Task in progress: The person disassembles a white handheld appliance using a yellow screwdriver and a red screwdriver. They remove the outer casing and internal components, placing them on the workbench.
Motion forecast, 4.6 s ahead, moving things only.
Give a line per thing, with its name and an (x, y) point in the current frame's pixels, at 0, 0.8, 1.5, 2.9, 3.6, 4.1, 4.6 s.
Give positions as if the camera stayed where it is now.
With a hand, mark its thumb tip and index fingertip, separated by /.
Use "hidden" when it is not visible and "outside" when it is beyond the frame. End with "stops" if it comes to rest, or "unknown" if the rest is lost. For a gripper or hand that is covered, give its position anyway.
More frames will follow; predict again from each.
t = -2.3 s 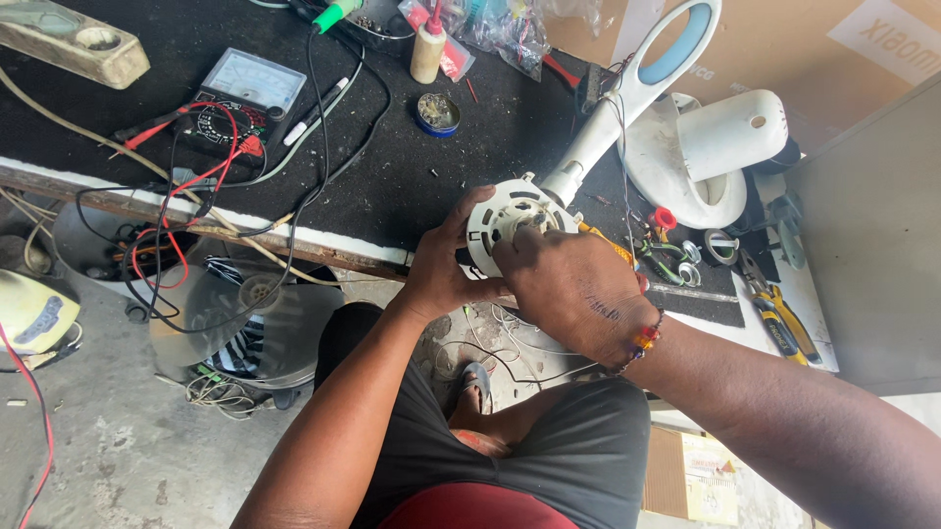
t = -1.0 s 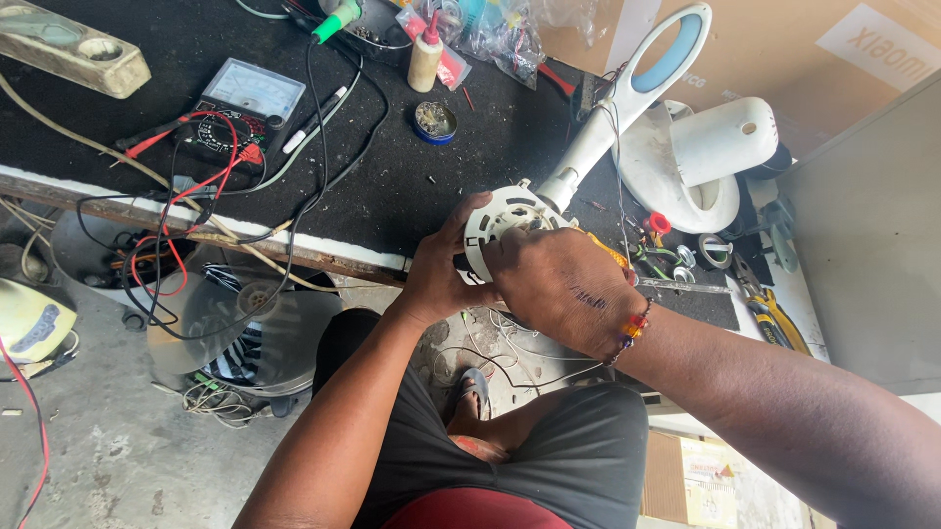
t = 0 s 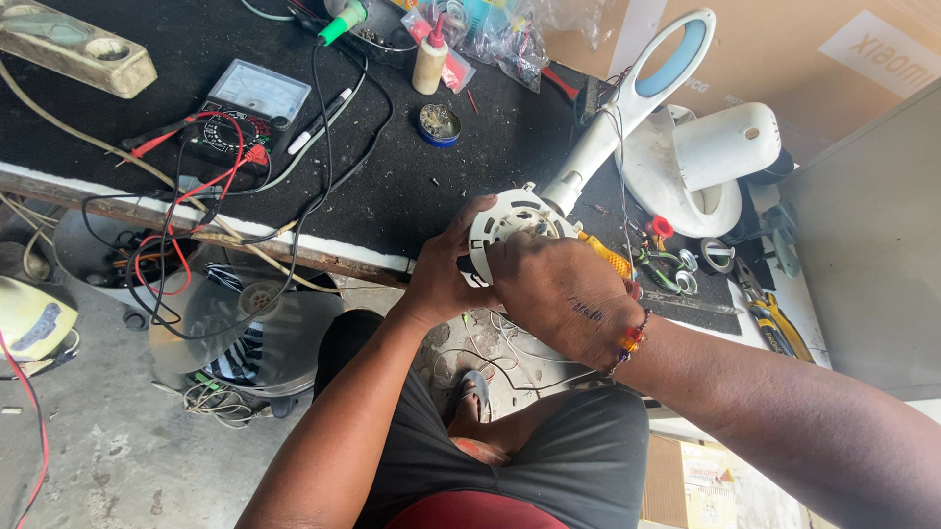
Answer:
white fan body with motor: (594, 148) (595, 149) (592, 149) (593, 149) (572, 180) (580, 150) (600, 147)
red-handled screwdriver: (637, 292) (637, 282) (639, 293) (638, 289) hidden hidden (645, 216)
right hand: (520, 285)/(537, 291) (534, 282)/(546, 292) (529, 288)/(539, 293) (523, 276)/(532, 279) (511, 139)/(505, 132) (528, 60)/(525, 41) (761, 108)/(755, 120)

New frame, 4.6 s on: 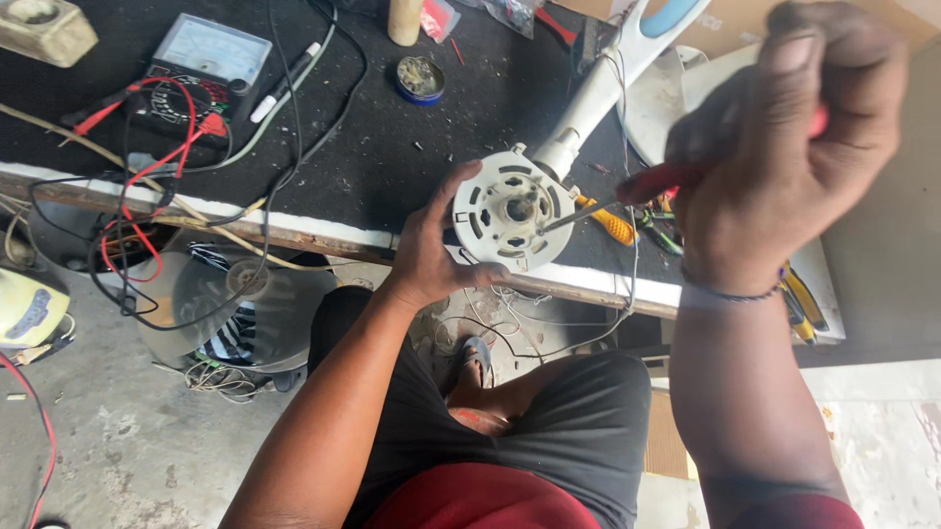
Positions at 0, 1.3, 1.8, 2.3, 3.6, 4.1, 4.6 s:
red-handled screwdriver: (647, 185) (630, 198) (616, 209) (613, 203) (607, 211) (607, 197) (603, 207)
right hand: (799, 42)/(788, 59) (764, 79)/(741, 80) (702, 140)/(678, 118) (648, 143)/(680, 77) (606, 212)/(639, 196) (619, 194)/(595, 173) (636, 208)/(600, 208)

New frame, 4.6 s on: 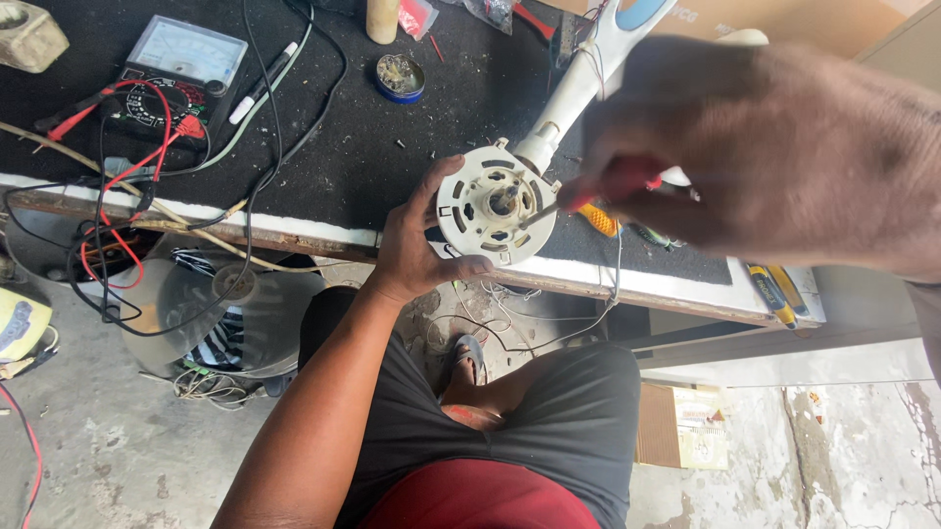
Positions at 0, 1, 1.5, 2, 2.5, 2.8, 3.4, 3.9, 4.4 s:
red-handled screwdriver: (579, 193) (592, 175) (588, 185) (588, 183) (584, 186) (582, 183) (594, 186) (583, 190) (579, 190)
right hand: (611, 193)/(576, 193) (587, 182)/(648, 145) (613, 202)/(598, 117) (581, 194)/(653, 146) (590, 175)/(661, 158) (631, 173)/(577, 170) (606, 173)/(659, 174) (609, 177)/(578, 179) (628, 200)/(570, 196)

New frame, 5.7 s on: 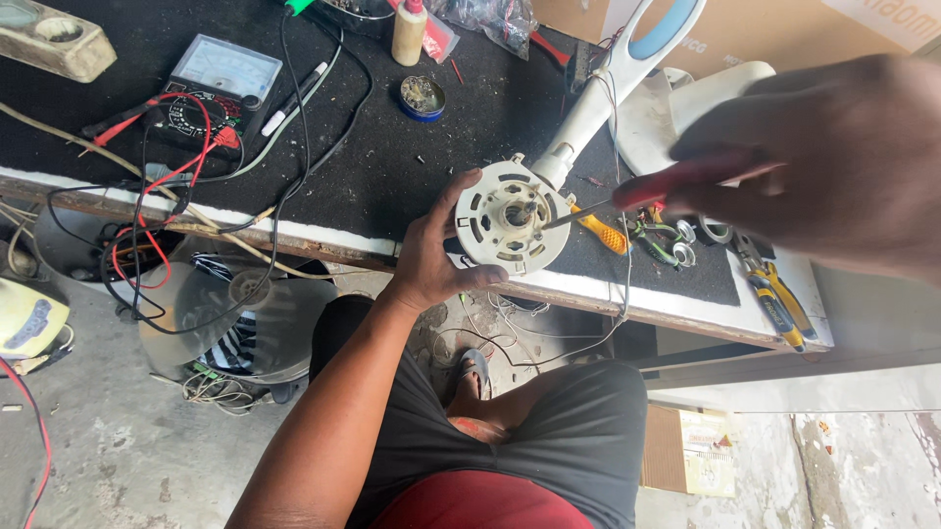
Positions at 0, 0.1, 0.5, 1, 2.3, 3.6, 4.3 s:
white fan body with motor: (588, 115) (585, 113) (588, 115) (587, 113) (567, 136) (617, 130) (624, 134)
round white slotted motor cover: (513, 219) (512, 219) (514, 218) (516, 220) (505, 130) stops
red-handled screwdriver: (641, 191) (684, 151) (599, 215) (589, 211) (567, 45) (631, 232) (676, 240)
left hand: (501, 278)/(475, 176) (501, 276)/(474, 175) (509, 282)/(476, 172) (513, 273)/(484, 182) (514, 274)/(486, 183) (505, 234)/(479, 192) (460, 228)/(446, 196)
right hand: (660, 190)/(705, 219) (668, 155)/(735, 168) (558, 240)/(567, 236) (553, 234)/(554, 237) (554, 91)/(568, 80) (587, 241)/(595, 239) (631, 242)/(641, 242)

